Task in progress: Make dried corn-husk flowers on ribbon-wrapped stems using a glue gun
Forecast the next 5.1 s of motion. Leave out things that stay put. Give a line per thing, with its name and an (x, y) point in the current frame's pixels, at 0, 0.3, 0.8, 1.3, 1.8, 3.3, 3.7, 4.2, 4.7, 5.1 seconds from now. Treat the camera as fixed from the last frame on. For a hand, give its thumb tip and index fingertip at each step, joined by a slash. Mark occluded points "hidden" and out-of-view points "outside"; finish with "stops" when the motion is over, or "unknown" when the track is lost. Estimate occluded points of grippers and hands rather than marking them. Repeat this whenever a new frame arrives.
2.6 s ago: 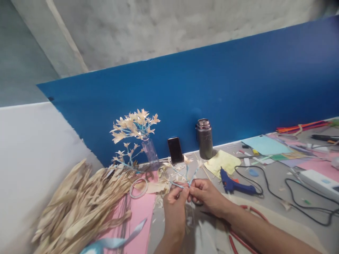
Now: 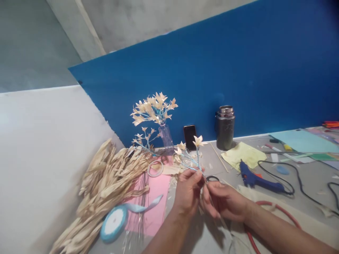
corn-husk flower sprig with blue ribbon-wrapped stem: (192, 159) (188, 158) (190, 158) (190, 161) (194, 163) (201, 162) (204, 158) (203, 162) (212, 172) (204, 165)
left hand: (202, 170)/(200, 176) (199, 169)/(199, 173) (201, 170)/(200, 173) (200, 172)/(201, 178) (199, 172)/(199, 172) (206, 174)/(205, 173) (205, 174)/(204, 172) (205, 176)/(205, 176) (205, 178)/(207, 179) (204, 176)/(206, 175)
right hand: (207, 182)/(203, 199) (204, 177)/(200, 186) (202, 176)/(205, 188) (200, 190)/(203, 198) (202, 196)/(206, 202) (208, 174)/(206, 170) (201, 179)/(205, 182) (200, 182)/(204, 185) stops

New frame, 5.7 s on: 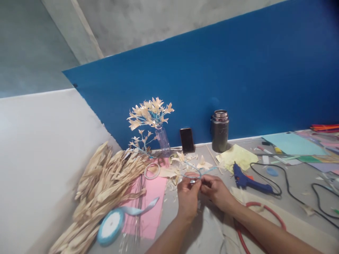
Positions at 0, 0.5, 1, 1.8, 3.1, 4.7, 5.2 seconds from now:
corn-husk flower sprig with blue ribbon-wrapped stem: (194, 170) (205, 185) (197, 166) (187, 165) (193, 163) (167, 160) (161, 156)
right hand: (199, 186)/(200, 190) (196, 184)/(198, 191) (199, 189)/(199, 196) (198, 190)/(203, 195) (195, 187)/(197, 193) (195, 191)/(197, 196) unknown

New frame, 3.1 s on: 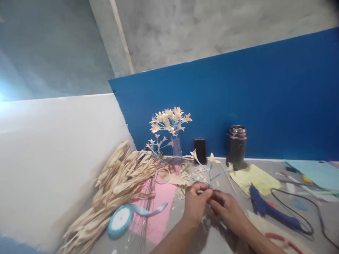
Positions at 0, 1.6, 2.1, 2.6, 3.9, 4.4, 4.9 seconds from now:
corn-husk flower sprig with blue ribbon-wrapped stem: (209, 173) (182, 165) (176, 161) (180, 157) (158, 146) stops
left hand: (213, 191)/(211, 190) (191, 170)/(188, 172) (183, 169)/(182, 171) (177, 165)/(176, 166) (155, 161)/(159, 161) unknown

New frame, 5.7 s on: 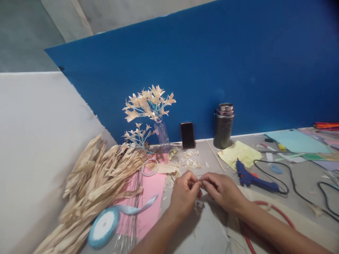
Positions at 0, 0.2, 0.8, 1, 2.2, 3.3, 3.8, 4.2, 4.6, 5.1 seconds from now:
thin floral wire: (201, 183) (202, 183) (201, 179) (200, 180) (200, 183) (198, 174) (204, 167) (197, 170) (197, 170) hidden
left hand: (200, 183)/(198, 187) (202, 182)/(199, 187) (202, 178)/(200, 180) (202, 179)/(199, 179) (199, 180)/(200, 185) (196, 207)/(209, 213) (173, 180)/(174, 190) (206, 223)/(211, 227) (210, 200)/(216, 203) (216, 197)/(221, 203)
right hand: (204, 182)/(201, 186) (203, 180)/(203, 187) (201, 178)/(204, 187) (200, 181)/(202, 185) (202, 195)/(203, 202) (212, 164)/(211, 170) (219, 158)/(224, 173) unknown

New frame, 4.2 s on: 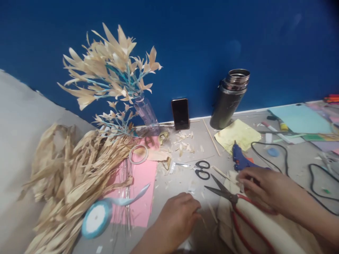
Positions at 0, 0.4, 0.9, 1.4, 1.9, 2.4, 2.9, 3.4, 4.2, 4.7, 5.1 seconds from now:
narrow dried corn-husk strip: (225, 176) (225, 176) (225, 176) (225, 176) (223, 189) (230, 184) (204, 196) (198, 183) (195, 178) (201, 209) (188, 180)
left hand: (199, 213)/(203, 214) (205, 198)/(211, 200) (211, 193)/(215, 197) (206, 199)/(211, 204) (212, 215)/(217, 218) (220, 204)/(220, 206) (202, 206)/(203, 210) (192, 194)/(195, 196) (182, 186)/(182, 192) (159, 173)/(158, 179) (189, 188)/(189, 188)

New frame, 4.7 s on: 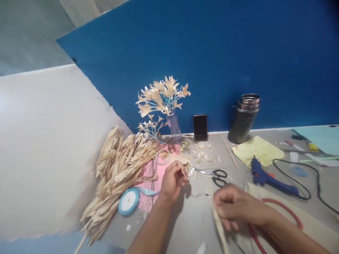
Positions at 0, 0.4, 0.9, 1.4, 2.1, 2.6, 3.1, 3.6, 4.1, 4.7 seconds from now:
narrow dried corn-husk strip: (218, 220) (206, 187) (204, 187) (203, 189) (212, 190) (207, 186) (208, 189) (208, 188) (207, 186) (207, 190)
left hand: (183, 166)/(181, 171) (207, 182)/(207, 183) (203, 174)/(195, 181) (198, 171)/(199, 176) (211, 189)/(210, 195) (203, 184)/(205, 191) (206, 186)/(209, 186) (207, 184)/(210, 188) (205, 181)/(203, 185) (206, 190)/(206, 190)
right hand: (211, 209)/(221, 223) (207, 189)/(211, 193) (207, 202)/(210, 203) (208, 194)/(207, 195) (209, 184)/(209, 187) (209, 186)/(210, 190) (208, 191)/(212, 192) (209, 187)/(210, 190) (208, 185)/(208, 189) (208, 189)/(208, 195)

